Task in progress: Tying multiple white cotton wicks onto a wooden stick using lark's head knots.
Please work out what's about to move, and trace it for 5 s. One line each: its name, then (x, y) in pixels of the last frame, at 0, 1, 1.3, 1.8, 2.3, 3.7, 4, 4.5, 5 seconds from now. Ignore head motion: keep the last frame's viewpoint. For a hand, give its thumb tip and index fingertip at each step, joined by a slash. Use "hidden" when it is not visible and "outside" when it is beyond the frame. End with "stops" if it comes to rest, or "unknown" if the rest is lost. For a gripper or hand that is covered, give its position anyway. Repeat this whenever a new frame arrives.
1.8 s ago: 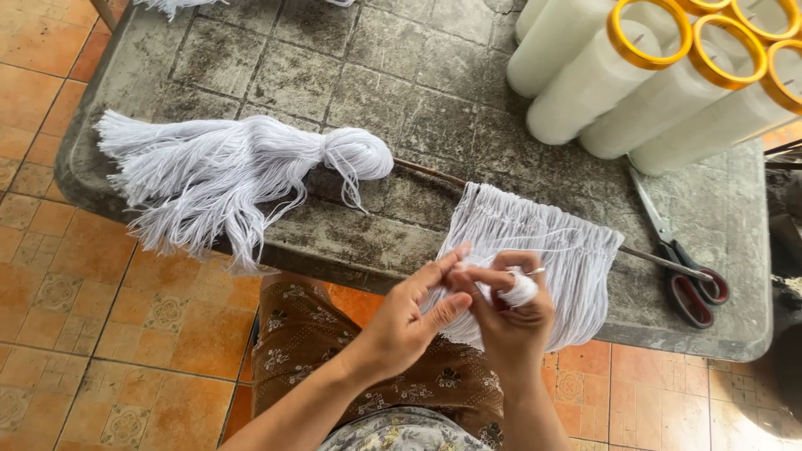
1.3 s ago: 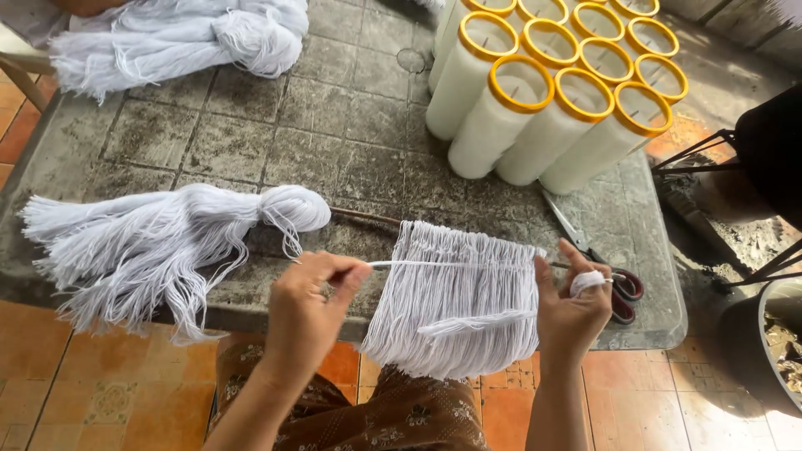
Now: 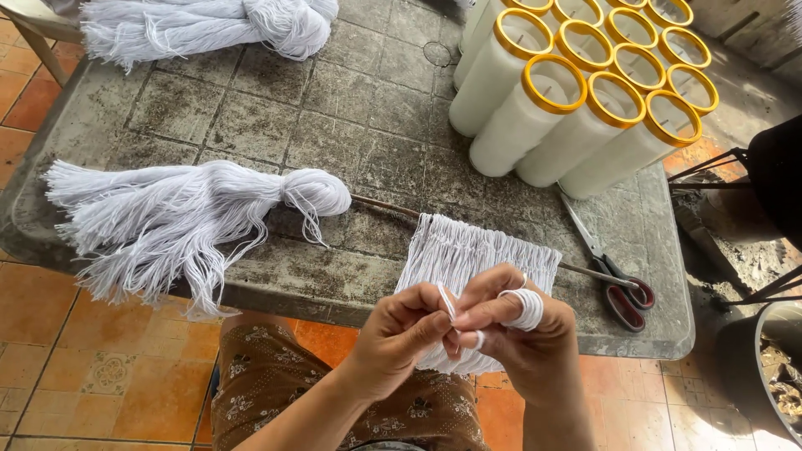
small bunch of white cotton wicks: (516, 311) (506, 312) (481, 303) (476, 293) (451, 298) (441, 295) (465, 325) (443, 314) (446, 315)
left hand: (448, 323)/(452, 324) (441, 320)/(448, 311) (435, 314)/(437, 298) (441, 330)/(431, 323) (421, 300)/(416, 300) (395, 300)/(391, 308) (400, 302)/(395, 309) (405, 295)/(403, 299) (403, 292)/(402, 298)
right hand: (462, 337)/(458, 324) (463, 334)/(462, 327) (445, 320)/(446, 321) (440, 303)/(449, 297) (431, 314)/(430, 311) (426, 311)/(430, 303) (517, 308)/(474, 329) (422, 321)/(422, 320) (417, 320)/(413, 319)

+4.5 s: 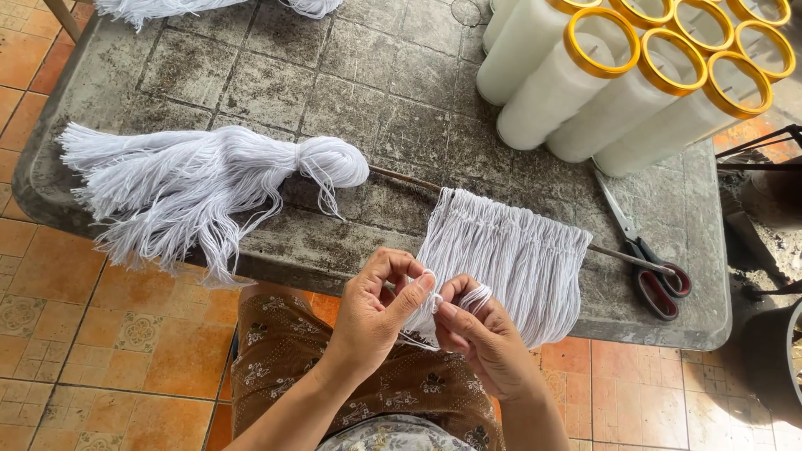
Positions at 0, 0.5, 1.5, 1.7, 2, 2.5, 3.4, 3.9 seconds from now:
small bunch of white cotton wicks: (466, 301) (469, 301) (485, 302) (482, 300) (470, 303) (473, 307) (485, 311) (489, 309)
left hand: (427, 279)/(424, 283) (425, 276)/(422, 283) (416, 279)/(416, 288) (416, 281)/(414, 290) (424, 270)/(420, 258) (441, 292)/(432, 287) (446, 304)/(442, 302) (437, 298)/(437, 302)
right hand: (444, 307)/(443, 306) (438, 305)/(433, 304) (450, 299)/(443, 303) (453, 297)/(445, 305) (458, 290)/(450, 289) (456, 291)/(447, 278) (465, 298)/(456, 287) (464, 298)/(456, 295)

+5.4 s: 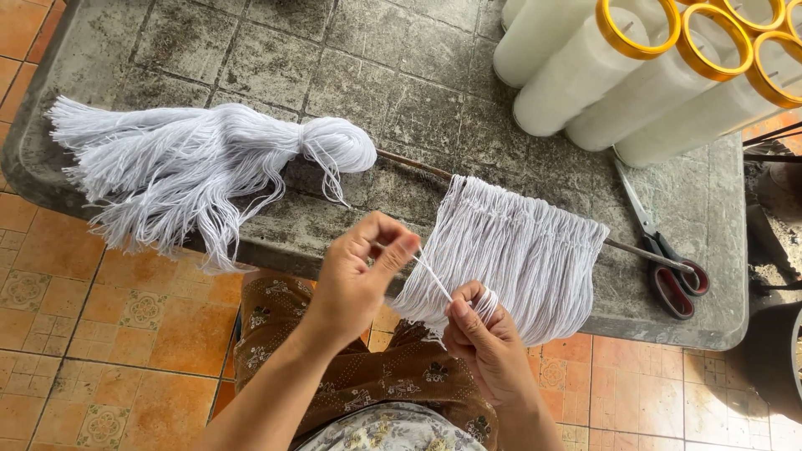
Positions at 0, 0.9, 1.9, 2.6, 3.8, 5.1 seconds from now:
small bunch of white cotton wicks: (479, 303) (487, 296) (455, 285) (422, 224) (513, 404) (453, 269)
left hand: (416, 248)/(415, 260) (433, 308)/(419, 320) (408, 339)/(396, 357) (305, 186)/(304, 160) (305, 163)/(297, 133) (368, 249)/(368, 241)
right hand: (458, 308)/(454, 314) (440, 291)/(440, 292) (491, 245)/(466, 239) (394, 214)/(378, 241) (449, 339)/(448, 358) (405, 273)/(401, 279)

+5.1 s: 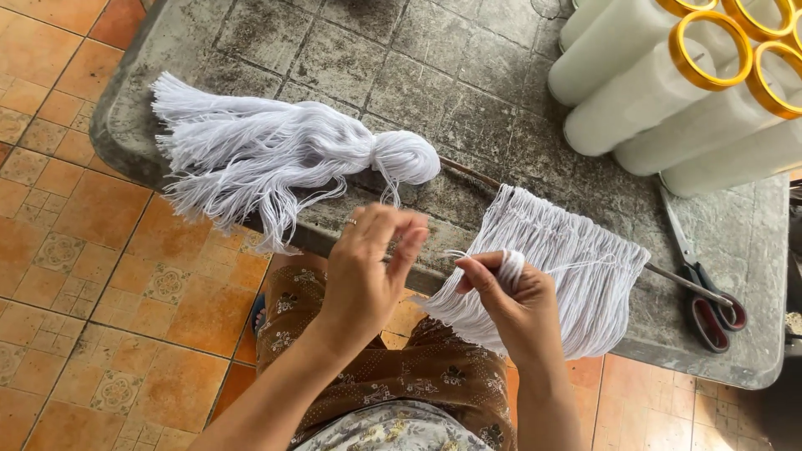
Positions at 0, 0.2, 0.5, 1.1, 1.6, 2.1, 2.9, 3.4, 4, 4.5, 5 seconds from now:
small bunch of white cotton wicks: (509, 271) (505, 279) (498, 288) (514, 286) (494, 300) (498, 284) (510, 281) (566, 280) (593, 311) (498, 276) (553, 323)
left hand: (434, 242)/(431, 234) (456, 281)/(462, 278) (453, 268)/(451, 275) (456, 289)/(453, 304) (462, 280)/(467, 280) (477, 304)/(479, 299) (472, 315)/(477, 315) (450, 304)/(459, 317) (420, 262)/(422, 252) (444, 286)/(447, 283) (474, 315)/(478, 313)
right hand: (462, 269)/(455, 275) (466, 274)/(458, 281) (460, 284)/(453, 288) (475, 276)/(470, 280) (456, 303)/(459, 294) (476, 289)/(455, 284) (492, 279)/(471, 277) (542, 272)/(538, 279) (657, 301)/(632, 303) (455, 282)/(464, 277) (494, 341)/(494, 329)

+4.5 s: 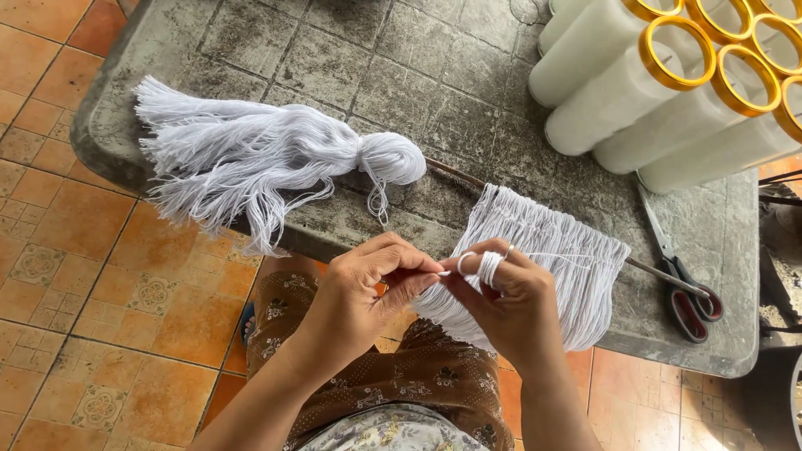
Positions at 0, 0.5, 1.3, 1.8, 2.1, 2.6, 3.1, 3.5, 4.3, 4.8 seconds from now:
small bunch of white cotton wicks: (485, 268) (538, 309) (532, 287) (512, 288) (491, 291) (491, 294) (508, 287) (525, 296) (515, 292) (525, 304)
left hand: (433, 279)/(435, 275) (462, 305)/(466, 303) (490, 292)/(481, 293) (484, 283)/(481, 279) (469, 281)/(467, 287) (459, 271)/(456, 282) (459, 274)/(456, 286) (466, 291)/(456, 297) (466, 305)/(461, 307) (469, 325)/(460, 331)
right hand: (444, 276)/(452, 271) (481, 329)/(482, 317) (494, 290)/(496, 287) (492, 282)/(484, 289) (483, 282)/(484, 287) (480, 291)/(464, 279) (484, 288)/(464, 285) (469, 299)/(476, 294) (468, 310)/(476, 305) (474, 292)/(481, 291)

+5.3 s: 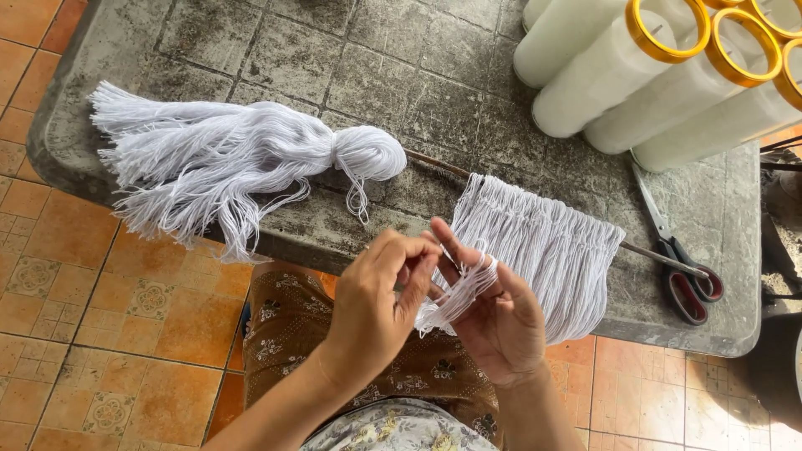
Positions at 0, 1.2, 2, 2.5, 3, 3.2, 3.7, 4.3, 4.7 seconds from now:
small bunch of white cotton wicks: (464, 291) (480, 290) (432, 357) (586, 234) (582, 231) (456, 241) (428, 248) (449, 256) (447, 259)
left hand: (437, 265)/(433, 255) (374, 291)/(369, 320) (340, 174)/(354, 164) (418, 235)/(440, 217) (332, 214)/(333, 208) (347, 234)/(342, 228) (380, 249)/(365, 247) (406, 251)/(404, 254) (398, 238)/(402, 246)
right hand: (495, 272)/(462, 261) (607, 238)/(592, 258) (415, 392)/(422, 408) (522, 220)/(533, 206) (540, 214)/(547, 203) (414, 250)/(414, 229) (388, 264)/(383, 254) (396, 268)/(397, 262) (397, 268)/(398, 262)

